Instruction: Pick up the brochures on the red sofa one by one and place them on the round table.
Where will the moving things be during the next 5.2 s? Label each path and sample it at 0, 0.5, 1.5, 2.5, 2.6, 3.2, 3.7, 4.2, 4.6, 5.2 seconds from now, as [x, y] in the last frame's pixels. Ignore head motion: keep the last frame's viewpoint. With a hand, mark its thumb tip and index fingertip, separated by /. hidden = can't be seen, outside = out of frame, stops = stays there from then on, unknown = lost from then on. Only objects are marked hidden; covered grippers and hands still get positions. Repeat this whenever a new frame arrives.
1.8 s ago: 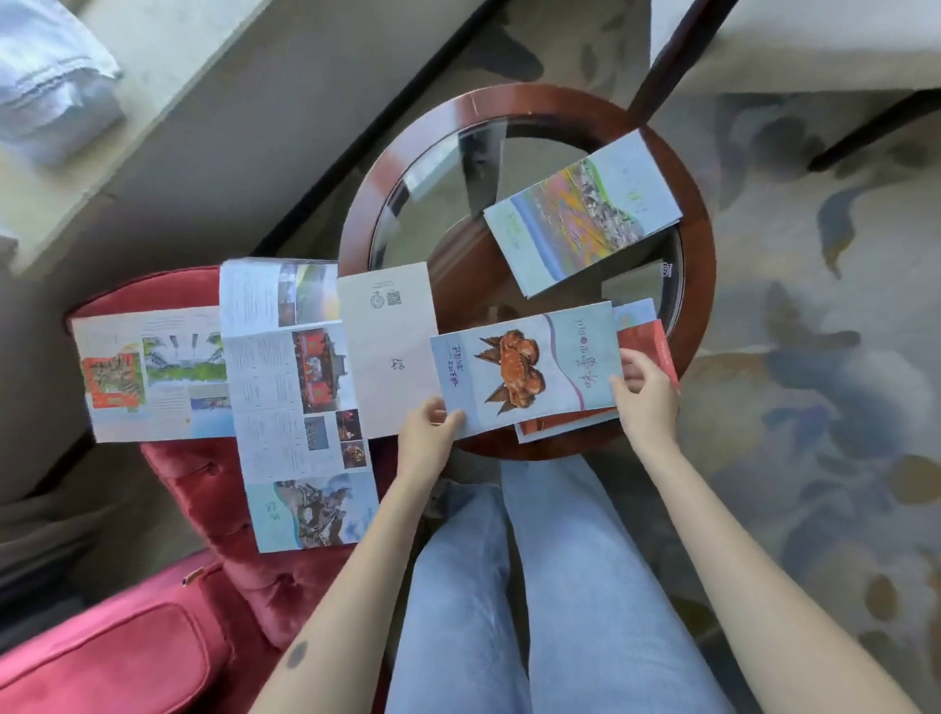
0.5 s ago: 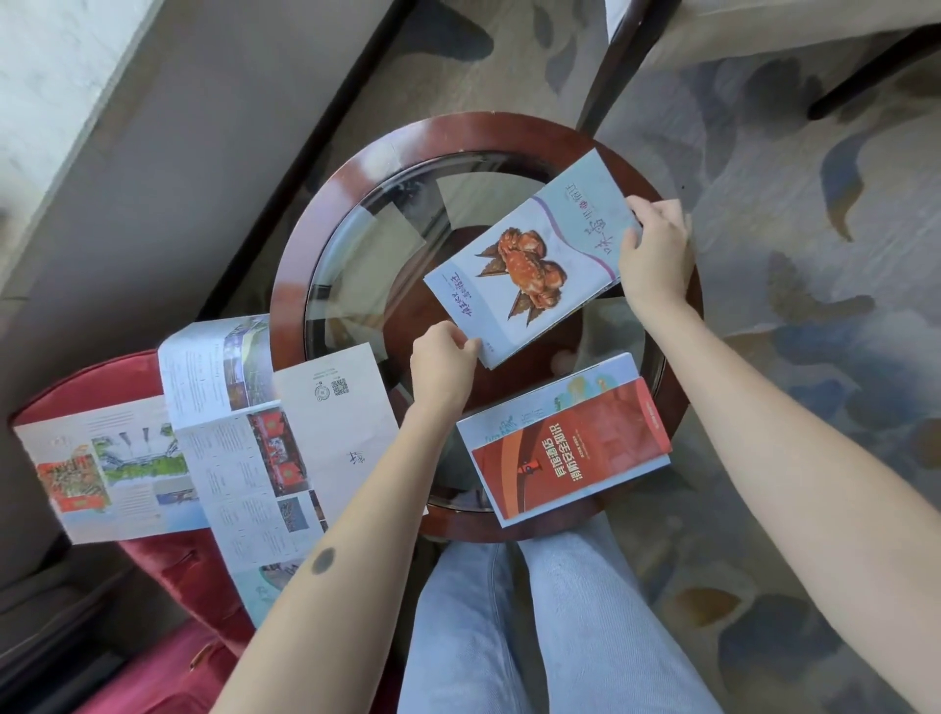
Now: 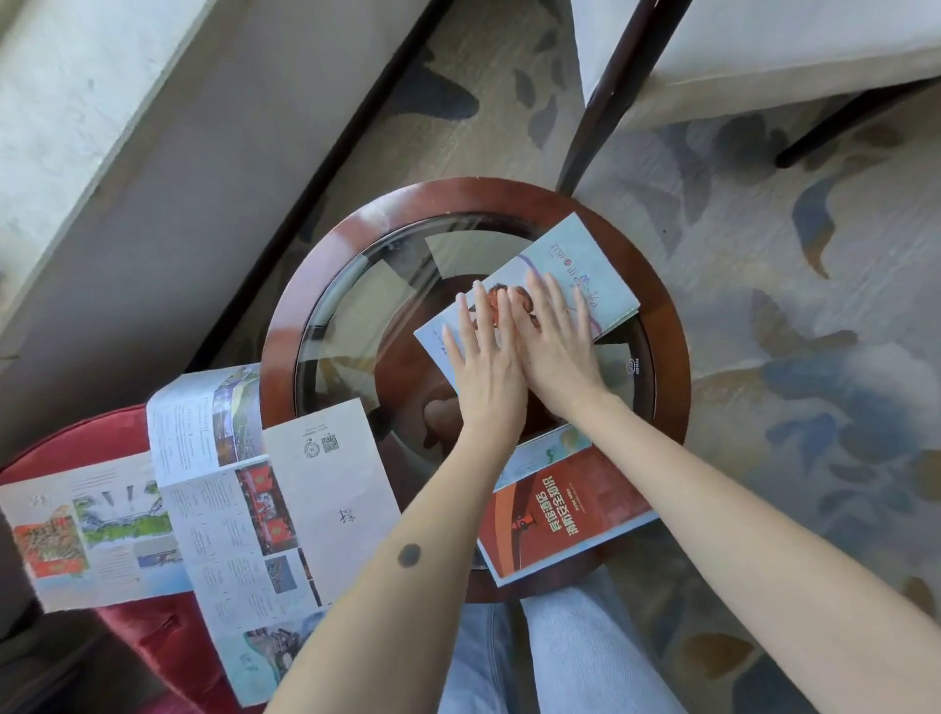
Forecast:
blue brochure with crab picture: [526, 305] [528, 311] [570, 275] stops
blue brochure with horse statue picture: [235, 523] [235, 523] [259, 530] [308, 494] [306, 495] [250, 515] [273, 543] [254, 567] [228, 574] [245, 579]
left hand: [507, 346]/[494, 290] [513, 352]/[486, 304] [223, 583]/[204, 565] [206, 611]/[214, 600] [205, 611]/[212, 618] outside [123, 660]/[121, 640] [54, 664]/[57, 675] outside outside
right hand: [514, 341]/[516, 288] [530, 333]/[543, 280] [264, 501]/[251, 493] [301, 519]/[338, 494] [304, 517]/[343, 492] [248, 550]/[243, 551] [239, 616]/[220, 597] [261, 705]/[231, 693] [189, 677]/[187, 644] [231, 680]/[202, 685]

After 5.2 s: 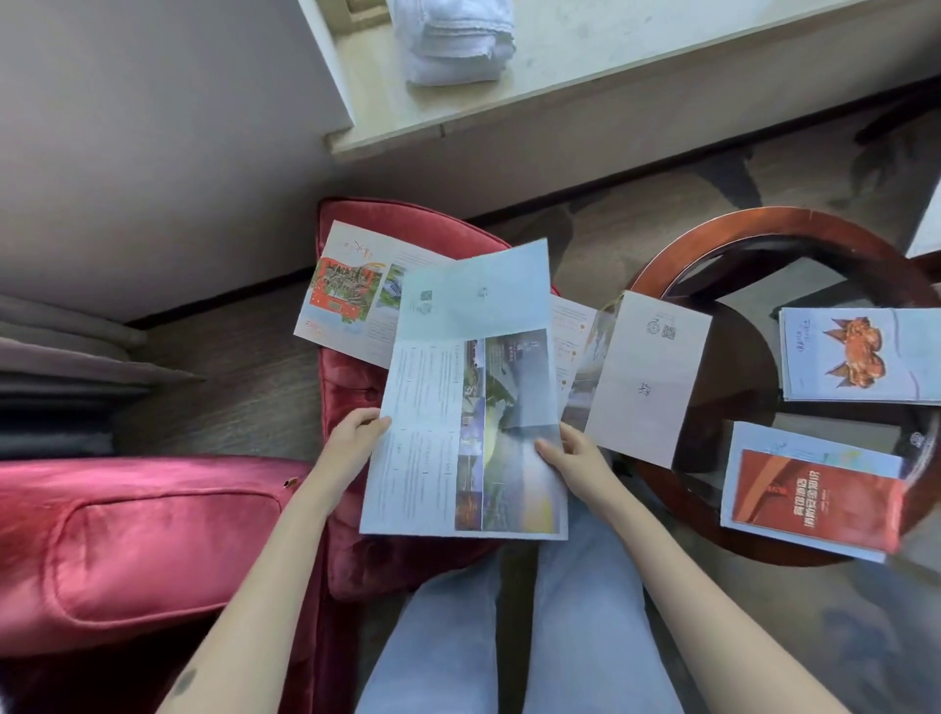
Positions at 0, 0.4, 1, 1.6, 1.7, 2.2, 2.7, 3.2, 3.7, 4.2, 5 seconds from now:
blue brochure with horse statue picture: [468, 397] [464, 378] [467, 412] [470, 400] [474, 405] [476, 396] [490, 403] [477, 415] [470, 394] [462, 413] [483, 413]
left hand: [386, 417]/[389, 414] [382, 355]/[373, 344] [399, 386]/[396, 365] [394, 373]/[403, 362] [394, 369]/[403, 357] [379, 362]/[393, 347] [394, 420]/[429, 393] [467, 451]/[486, 389] [402, 363]/[414, 341] [393, 371]/[402, 359] [456, 408]/[468, 394]
right hand: [535, 440]/[522, 426] [538, 458]/[525, 440] [553, 461]/[570, 389] [560, 445]/[562, 409] [547, 443]/[546, 416] [548, 416]/[544, 395] [564, 396]/[557, 383] [548, 409]/[535, 388] [555, 416]/[541, 412] [548, 466]/[534, 463] [557, 372]/[575, 332]

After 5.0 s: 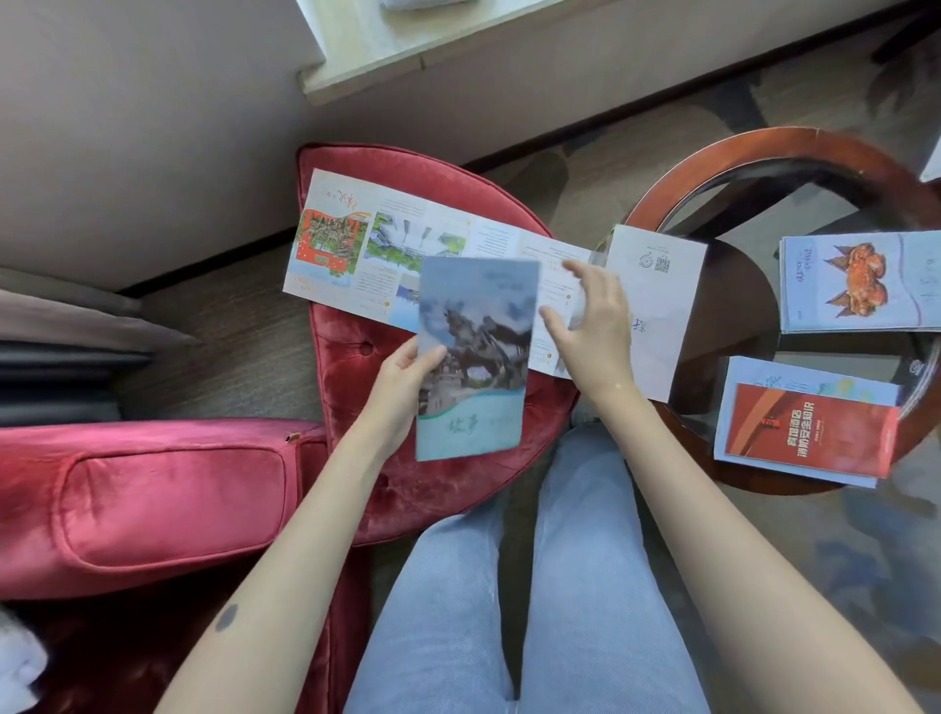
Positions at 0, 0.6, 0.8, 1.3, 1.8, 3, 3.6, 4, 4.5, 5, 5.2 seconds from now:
blue brochure with horse statue picture: [475, 358] [581, 292] [661, 285] [849, 273] [837, 281] [858, 282] stops
white brochure with red monument picture: [493, 246] [493, 246] [493, 246] [493, 246] [493, 246] [525, 247] [444, 333] [430, 363] [420, 399] [445, 385] [410, 357]
left hand: [444, 350]/[456, 336] [520, 294]/[519, 285] [586, 293]/[592, 280] [780, 282]/[782, 287] [778, 288]/[763, 298] [554, 320]/[549, 322] [431, 399]/[437, 382] [447, 402]/[398, 328] [415, 392]/[415, 374] [424, 398]/[397, 358] [441, 402]/[398, 342]
right hand: [545, 308]/[563, 266] [666, 334]/[665, 319] [769, 310]/[771, 286] outside outside [651, 316]/[658, 301] [492, 347]/[468, 339] [519, 347]/[485, 345] [525, 360]/[513, 363] [481, 406]/[472, 378] [490, 398]/[476, 384]

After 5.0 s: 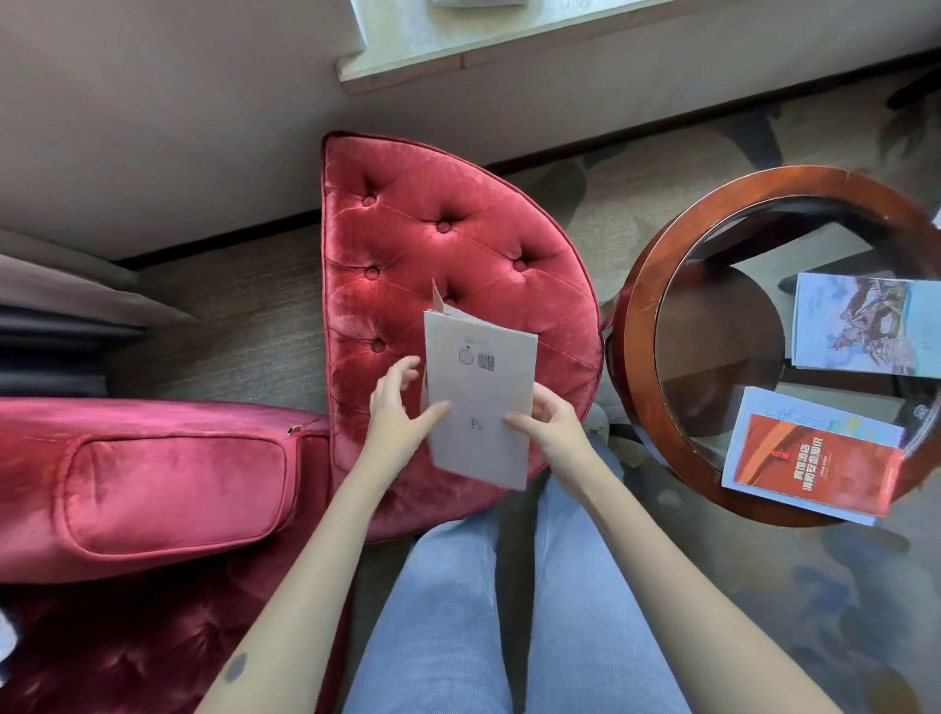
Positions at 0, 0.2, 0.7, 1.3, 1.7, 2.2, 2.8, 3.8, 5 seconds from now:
white brochure with red monument picture: [479, 397] [449, 367] [496, 377] [487, 400] [542, 385] [786, 357] [834, 325] [795, 318] [780, 327]
left hand: [445, 405]/[420, 361] [465, 412]/[424, 346] [452, 387]/[462, 369] [400, 344]/[392, 347] [477, 340]/[483, 332] [736, 329]/[745, 335] [790, 336]/[793, 344] [780, 300]/[770, 301] [794, 281]/[781, 243]
right hand: [503, 418]/[498, 389] [514, 411]/[504, 397] [556, 360]/[526, 376] [533, 405]/[515, 385] [642, 403]/[640, 387] [905, 369]/[918, 360] outside [905, 347]/[904, 345] [877, 319]/[905, 299]

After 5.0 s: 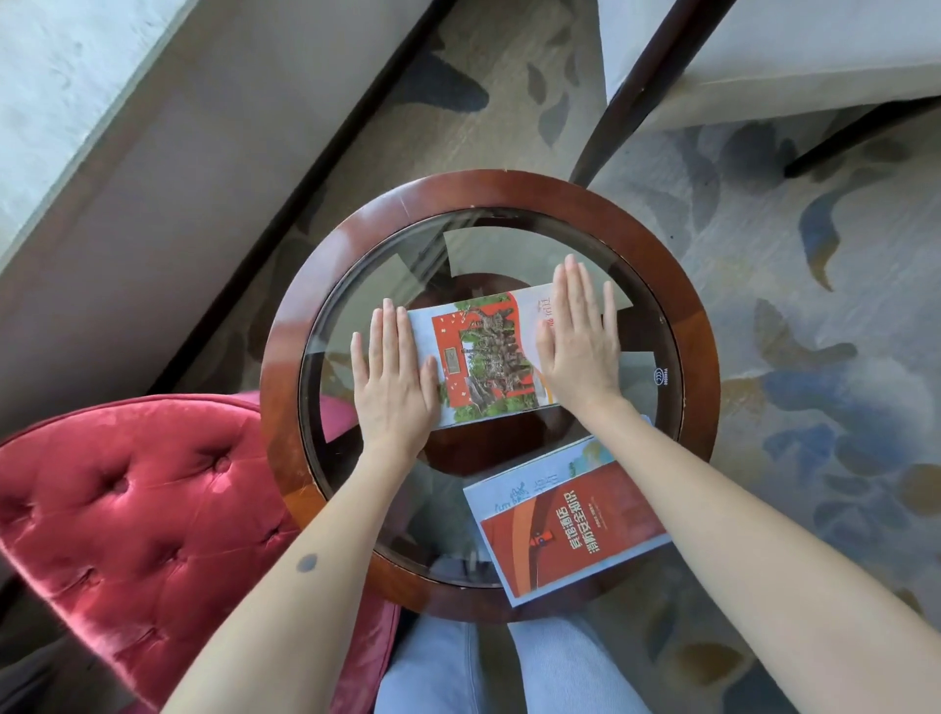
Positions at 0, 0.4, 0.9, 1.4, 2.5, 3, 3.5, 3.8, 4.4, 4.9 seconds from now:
white brochure with red monument picture: [493, 356] [483, 356] [481, 357] [466, 367] [426, 349] [410, 379] [361, 496] [335, 554] [572, 508] [686, 444]
left hand: [424, 351]/[393, 310] [424, 350]/[388, 306] [453, 430]/[455, 430] [434, 416]/[431, 397] [380, 378]/[372, 353] [395, 436]/[385, 422] [335, 569]/[318, 525] [316, 634]/[291, 605] [353, 613]/[355, 575] [551, 548]/[520, 487]
right hand: [548, 315]/[564, 268] [544, 317]/[560, 268] [514, 318]/[497, 277] [492, 321]/[491, 314] [468, 345]/[463, 299] [485, 315]/[448, 285] [522, 499]/[504, 491] [493, 560]/[501, 534] [698, 557]/[711, 512] [803, 495]/[810, 458]

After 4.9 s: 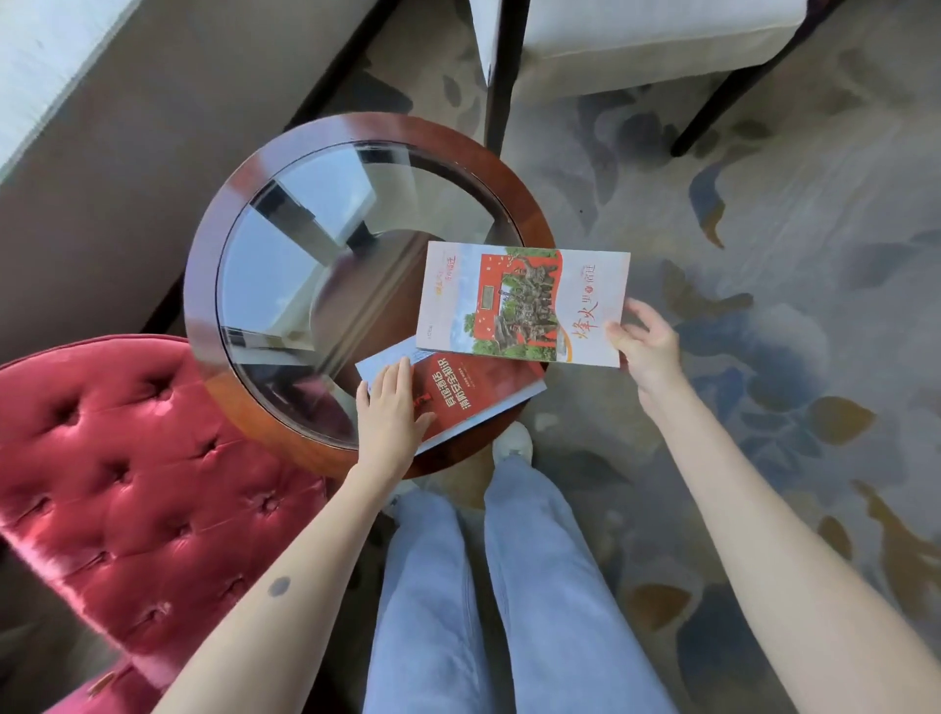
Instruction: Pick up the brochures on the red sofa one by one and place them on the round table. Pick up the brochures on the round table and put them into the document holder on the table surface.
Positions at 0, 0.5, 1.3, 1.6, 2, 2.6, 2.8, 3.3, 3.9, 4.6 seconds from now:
white brochure with red monument picture: [522, 303] [452, 374] [453, 376] [459, 369] [457, 391] [450, 389] [449, 395] [460, 431] [488, 383] outside
red leaflet bundled with light blue booklet: [459, 389] [451, 365] [439, 327] [476, 326] [504, 365] [496, 349] [502, 369] [514, 412] [548, 353] outside
left hand: [432, 410]/[402, 359] [367, 423]/[385, 411] [376, 415]/[388, 400] [375, 351]/[377, 336] [414, 328]/[421, 321] [397, 475]/[376, 489] [413, 455]/[403, 469] [435, 472]/[431, 481] [454, 428]/[464, 442] outside
right hand: [605, 325]/[613, 302] [525, 352]/[522, 327] [530, 350]/[534, 338] [517, 404]/[526, 404] [482, 462]/[485, 455] [516, 395]/[532, 396] [500, 419]/[516, 421] [504, 464]/[505, 450] [543, 420]/[539, 403] outside

